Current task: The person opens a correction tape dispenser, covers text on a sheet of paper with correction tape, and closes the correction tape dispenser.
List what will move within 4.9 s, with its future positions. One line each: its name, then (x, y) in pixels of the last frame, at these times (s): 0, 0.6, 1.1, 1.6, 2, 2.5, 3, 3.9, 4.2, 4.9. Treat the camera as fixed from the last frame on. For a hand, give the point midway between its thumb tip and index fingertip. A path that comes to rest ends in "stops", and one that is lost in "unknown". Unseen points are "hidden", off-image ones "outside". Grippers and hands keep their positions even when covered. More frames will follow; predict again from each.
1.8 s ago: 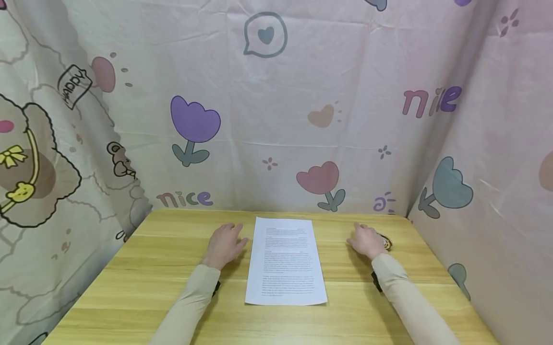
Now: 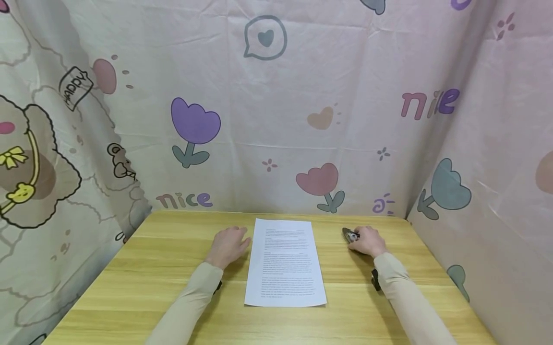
correction tape dispenser: (354, 237) (329, 235) (308, 234) (294, 234) (292, 236) (291, 238) (290, 241) (293, 238) stops
small dark correction tape cap: (346, 231) (319, 230) (294, 229) (279, 231) (275, 232) (273, 234) (271, 240) (255, 231) (244, 234) (233, 239)
left hand: (242, 239) (250, 239) (257, 241) (265, 239) (274, 236) (274, 238) (272, 244) (255, 236) (243, 240) (228, 244)
right hand: (348, 241) (321, 239) (297, 238) (286, 239) (281, 241) (280, 243) (279, 248) (286, 246) stops

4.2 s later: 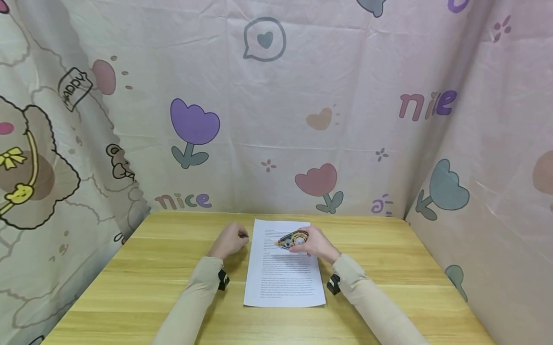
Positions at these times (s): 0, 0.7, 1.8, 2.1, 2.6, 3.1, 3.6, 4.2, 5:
correction tape dispenser: (294, 239) (296, 240) (294, 242) (294, 244) (295, 247) (296, 248) (295, 246) (288, 252) (285, 253)
small dark correction tape cap: (243, 235) (233, 239) (233, 239) (232, 240) stops
left hand: (242, 241) (227, 245) (230, 243) (243, 241) (259, 251) (262, 267) (260, 269) unknown
right hand: (285, 247) (287, 248) (285, 252) (285, 254) (286, 257) (286, 258) (285, 257) (279, 263) (276, 263)

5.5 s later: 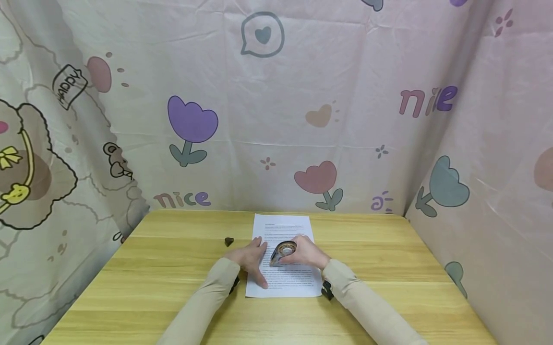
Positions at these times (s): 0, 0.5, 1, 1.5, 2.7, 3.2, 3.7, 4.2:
right hand: (276, 261) (276, 261) (277, 261) (278, 261) (282, 260) (285, 261) stops

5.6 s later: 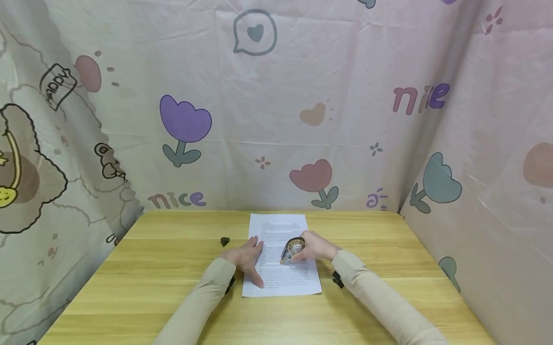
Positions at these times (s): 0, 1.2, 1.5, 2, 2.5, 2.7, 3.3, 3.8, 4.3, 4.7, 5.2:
correction tape dispenser: (293, 249) (297, 249) (299, 248) (301, 249) (302, 249) (302, 248) (303, 249) (305, 249) (306, 248) (309, 249) (311, 248)
right hand: (287, 259) (292, 258) (295, 259) (297, 260) (298, 259) (298, 259) (300, 260) (302, 260) (303, 260) stops

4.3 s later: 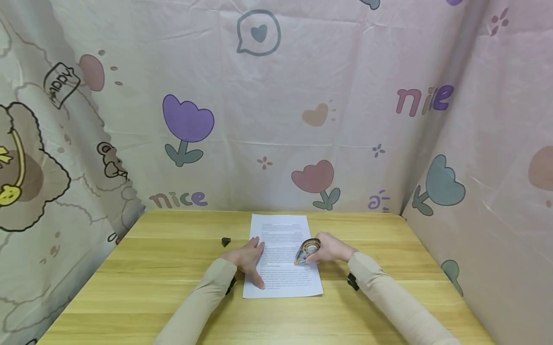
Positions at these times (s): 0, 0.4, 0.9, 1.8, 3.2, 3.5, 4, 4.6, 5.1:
correction tape dispenser: (308, 249) (310, 250) (312, 249) (314, 245) (302, 237) (299, 238) (296, 237) stops
small dark correction tape cap: (226, 241) (226, 241) (226, 241) (226, 241) (230, 240) (230, 240) (235, 237) (252, 233) (261, 236)
right hand: (304, 261) (307, 262) (309, 262) (308, 258) (294, 245) (293, 245) (289, 241) stops

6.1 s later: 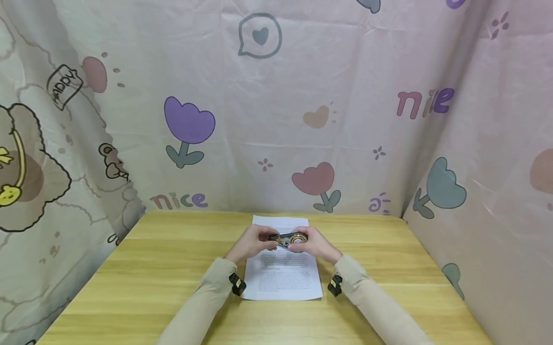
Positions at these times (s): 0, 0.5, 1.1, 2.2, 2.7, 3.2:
correction tape dispenser: (292, 240) (291, 240) (290, 239) (297, 238) (313, 237) (337, 238)
small dark correction tape cap: (270, 237) (271, 238) (271, 238) (284, 233) (302, 232) (326, 234)
left hand: (273, 242) (273, 244) (272, 242) (262, 239) (243, 246) (236, 247)
right hand: (282, 245) (281, 245) (280, 243) (289, 242) (308, 242) (332, 241)

